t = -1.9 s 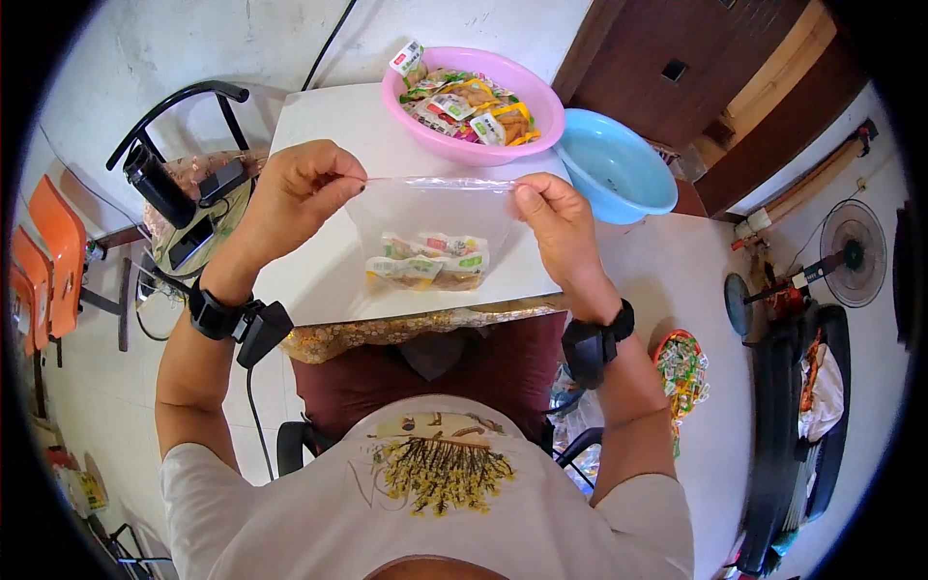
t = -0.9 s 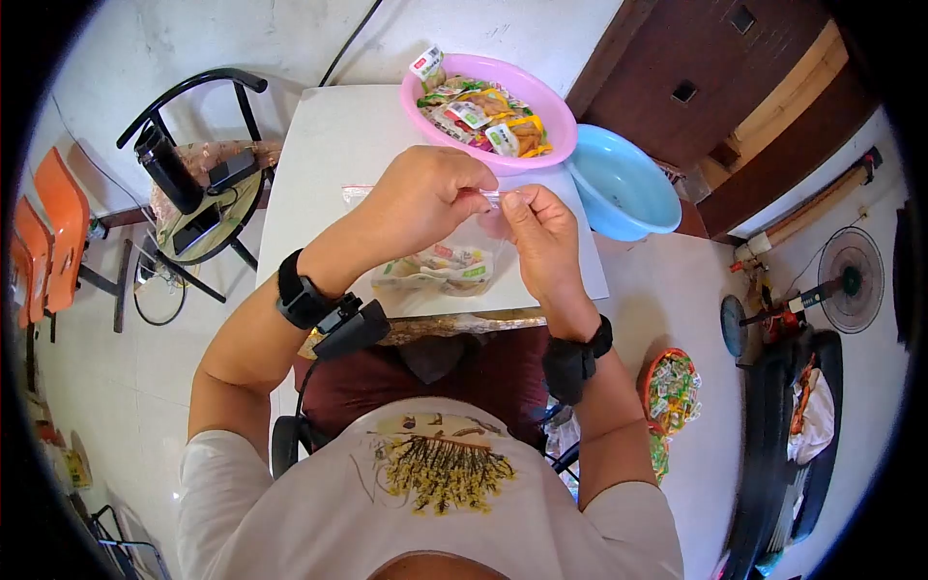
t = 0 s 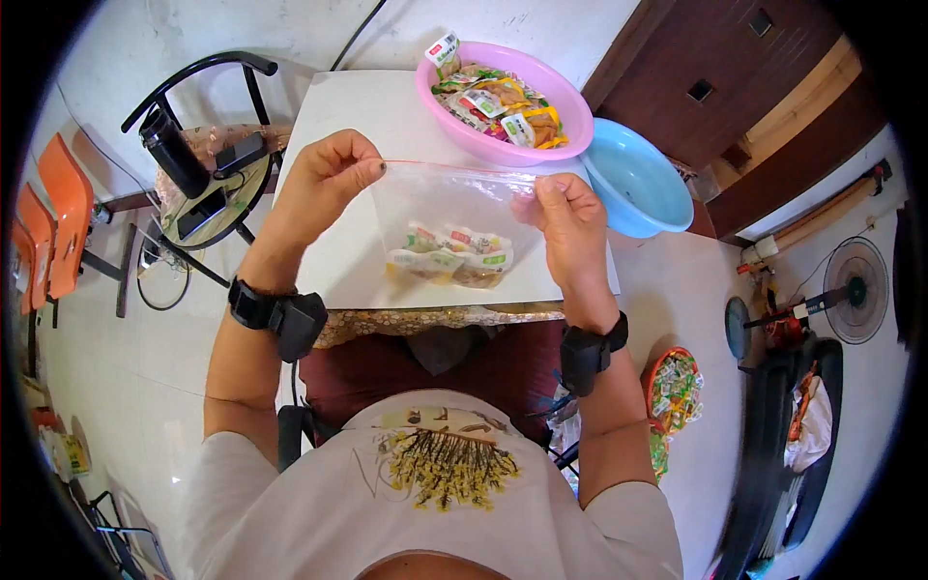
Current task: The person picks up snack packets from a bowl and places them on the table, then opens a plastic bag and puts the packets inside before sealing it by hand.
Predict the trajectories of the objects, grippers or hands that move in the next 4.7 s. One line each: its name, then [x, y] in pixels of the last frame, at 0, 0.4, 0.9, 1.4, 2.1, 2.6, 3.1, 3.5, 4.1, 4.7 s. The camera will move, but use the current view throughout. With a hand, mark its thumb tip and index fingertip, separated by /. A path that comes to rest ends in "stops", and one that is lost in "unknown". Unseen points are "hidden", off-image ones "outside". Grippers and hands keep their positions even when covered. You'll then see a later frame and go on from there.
clear zip bag filled with yellow snack packets: [452, 232] [448, 220] [451, 223] [677, 330] [617, 379] [579, 420] [591, 399] stops
left hand: [379, 166]/[374, 170] [389, 135]/[388, 146] [405, 144]/[404, 154] [419, 176]/[422, 182] [431, 217]/[429, 220] [426, 216]/[426, 219] [436, 226]/[436, 228] [439, 235]/[436, 233] [461, 239]/[463, 240] [434, 214]/[431, 206]
right hand: [545, 178]/[531, 187] [556, 173]/[550, 173] [513, 189]/[522, 182] [723, 306]/[721, 313] [640, 405]/[638, 405] [582, 474]/[581, 478] [624, 416]/[628, 421] [570, 415]/[564, 407] [576, 414]/[575, 400] [635, 350]/[638, 340]

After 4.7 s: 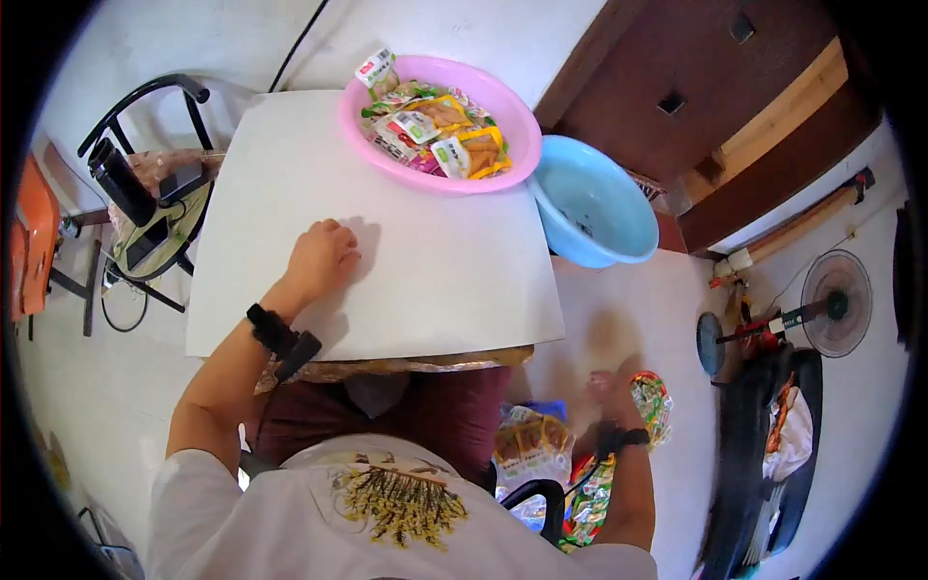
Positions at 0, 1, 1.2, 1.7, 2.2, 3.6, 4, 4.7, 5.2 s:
clear plastic zip bag: hidden hidden hidden hidden [395, 366] [301, 293] [297, 258] [347, 261] [358, 250]
left hand: [352, 257]/[350, 248] [336, 240]/[330, 205] [336, 241]/[330, 206] [338, 241]/[330, 206] [347, 330]/[379, 300] [256, 243]/[272, 239] [266, 236]/[277, 229] [324, 301]/[327, 285] [305, 284]/[314, 270]
right hand: [588, 391]/[592, 379] [409, 397]/[404, 393] [373, 399]/[368, 382] [385, 403]/[383, 400] [444, 332]/[434, 338] [360, 344]/[368, 301] [351, 335]/[347, 292] [379, 295]/[383, 276] [399, 301]/[397, 293]

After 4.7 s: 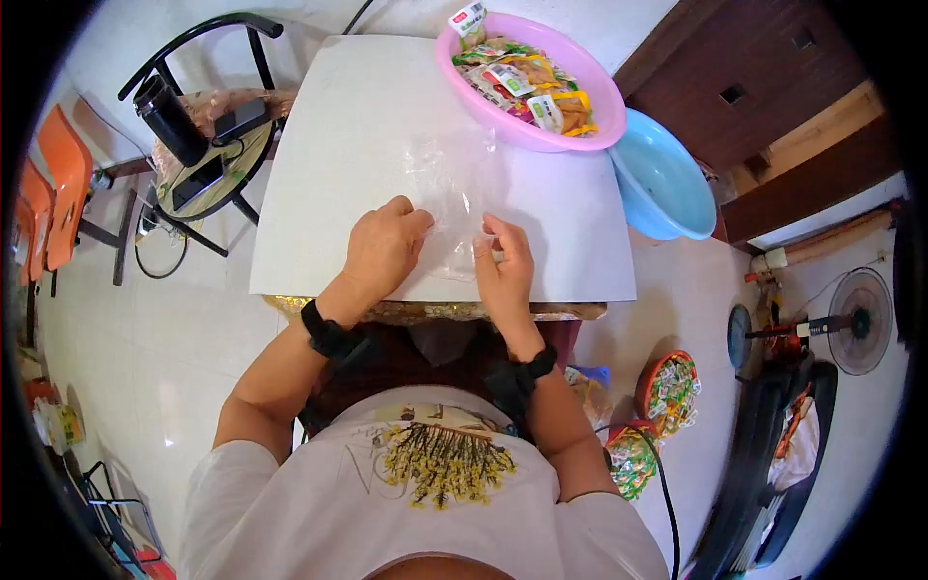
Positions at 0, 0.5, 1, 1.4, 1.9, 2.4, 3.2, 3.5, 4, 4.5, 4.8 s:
clear plastic zip bag: [450, 200] [462, 190] [454, 197] [459, 197] [474, 199] [474, 199] [510, 200] [515, 197] [516, 205] [510, 206] [500, 211]
yellow snack packet: [521, 74] [521, 74] [521, 74] [521, 74] [521, 74] [536, 73] [406, 176] stops
yellow snack packet: [561, 113] [561, 113] [561, 113] [561, 113] [561, 113] [561, 113] [561, 113] [561, 113] [567, 115] [527, 105] [438, 140]
left hand: [422, 239]/[426, 223] [401, 221]/[413, 207] [432, 246]/[438, 209] [462, 230]/[464, 201] [515, 89]/[509, 85] [506, 65]/[506, 63] [371, 110]/[386, 113] [501, 87]/[511, 74] [545, 109]/[536, 94] [500, 77]/[505, 82] [383, 115]/[394, 118]
right hand: [481, 237]/[485, 219] [497, 245]/[497, 237] [492, 263]/[486, 249] [494, 268]/[488, 260] [493, 266]/[495, 259] [492, 269]/[497, 261] [543, 261]/[545, 262] [544, 262]/[549, 267] [546, 261]/[550, 265] [543, 259]/[547, 265] [540, 258]/[540, 255]

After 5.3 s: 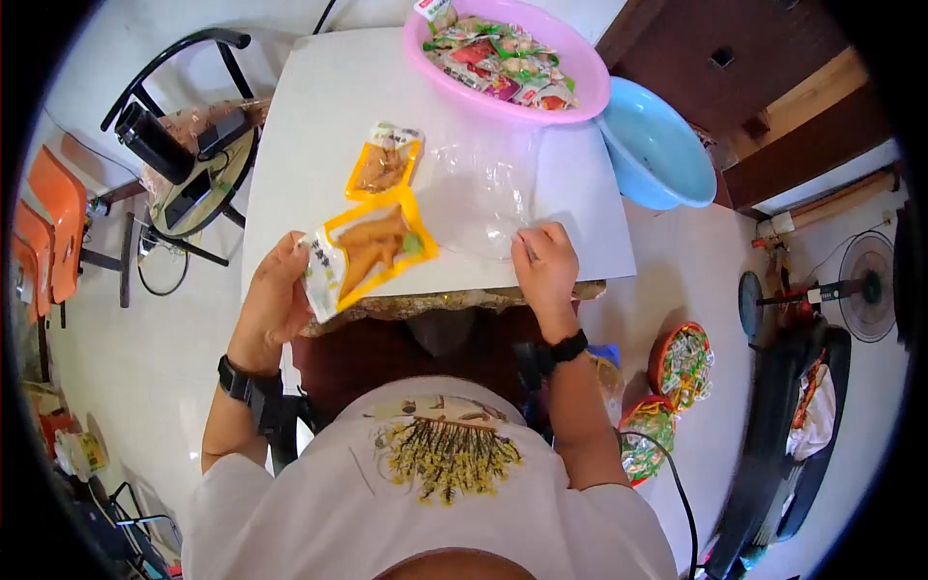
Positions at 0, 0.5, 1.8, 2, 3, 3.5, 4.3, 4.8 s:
clear plastic zip bag: [481, 196] [476, 196] [478, 215] [482, 218] [506, 218] [482, 218] [481, 226] [479, 228]
yellow snack packet: [384, 164] [384, 164] [384, 164] [384, 164] [384, 164] [396, 159] [379, 184] [370, 186]
yellow snack packet: [367, 251] [406, 271] [432, 253] [445, 234] [486, 185] stops
left hand: [303, 240]/[321, 243] [351, 268]/[365, 271] [393, 263]/[402, 262] [415, 253]/[422, 248] [467, 232]/[470, 228] [405, 192]/[385, 150] [352, 188]/[355, 150] [330, 194]/[355, 172]
right hand: [520, 241]/[523, 239] [482, 258]/[484, 255] [470, 270]/[466, 257] [458, 284]/[453, 270] [502, 291]/[504, 281] [493, 288]/[498, 283] [490, 302]/[494, 291] [500, 302]/[503, 293]

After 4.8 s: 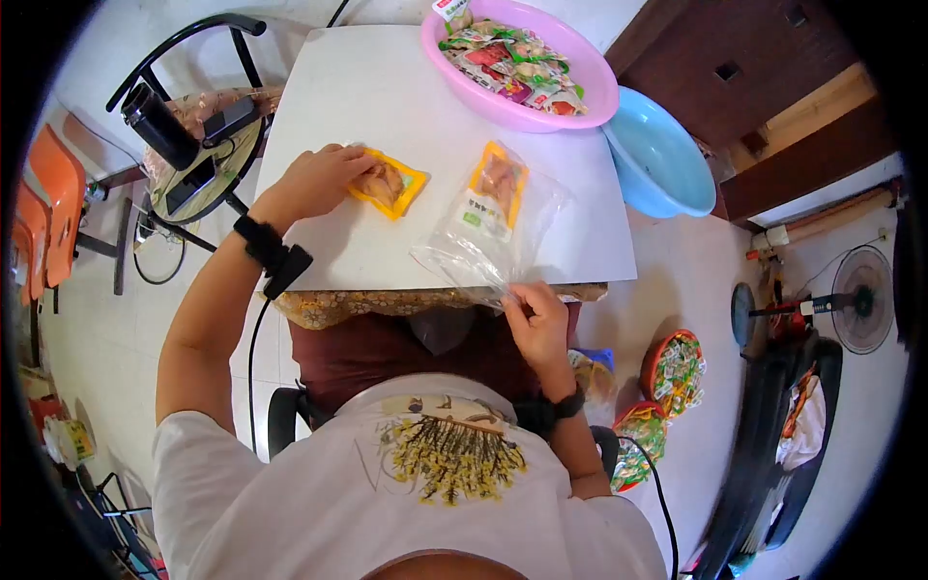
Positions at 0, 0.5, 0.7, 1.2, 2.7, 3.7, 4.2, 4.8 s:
clear plastic zip bag: [490, 226] [497, 224] [501, 220] [501, 218] [516, 201] [513, 203] stops
yellow snack packet: [380, 180] [367, 242] [396, 284] [447, 292] [494, 188] stops
green snack packet: hidden hidden hidden hidden [515, 22] [476, 19] [375, 129] [340, 139]
left hand: [341, 185]/[367, 165] [333, 237]/[337, 249] [359, 276]/[364, 288] [415, 291]/[429, 292] [443, 70]/[446, 74] outside [345, 108]/[346, 114] [313, 170]/[332, 157]
right hand: [507, 300]/[511, 291] [508, 288]/[511, 283] [508, 279]/[511, 277] [509, 284]/[510, 279] [510, 251]/[512, 255] stops

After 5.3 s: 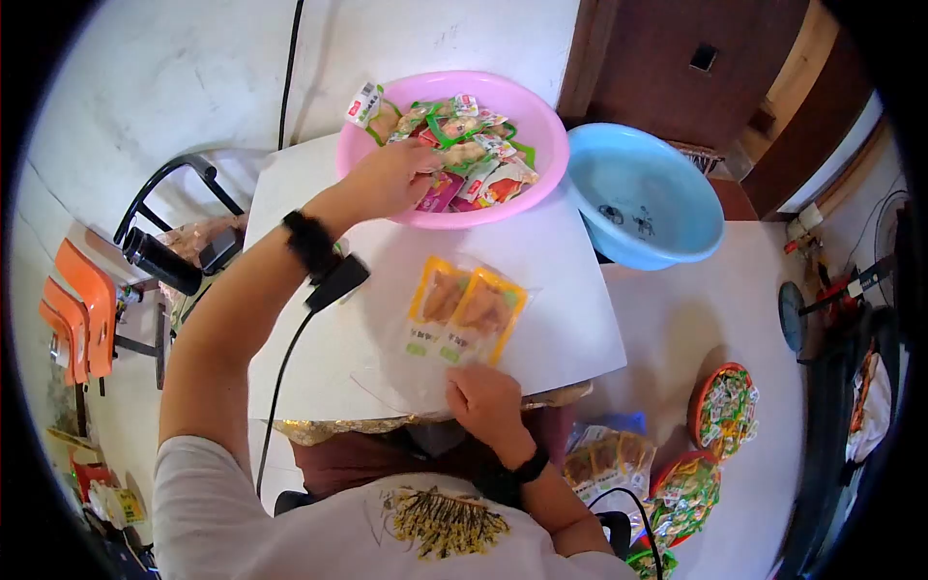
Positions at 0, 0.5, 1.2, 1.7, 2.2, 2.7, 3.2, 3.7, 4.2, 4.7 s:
green snack packet: [312, 278] [339, 274] stops
pink and white snack packet: [439, 190] [439, 190] [439, 190] [428, 189] [317, 273] [326, 326] stops
pink and white snack packet: hidden hidden hidden hidden [485, 191] [485, 191] [485, 191] [485, 191] [497, 185] [368, 186]
left hand: [424, 183]/[434, 169] [458, 166]/[457, 151] [400, 193]/[409, 181] [401, 183]/[425, 156] [299, 288]/[309, 264] [345, 236]/[354, 224] [423, 162]/[422, 154] [450, 190]/[473, 169] [484, 202]/[473, 194] [323, 192]/[332, 191]

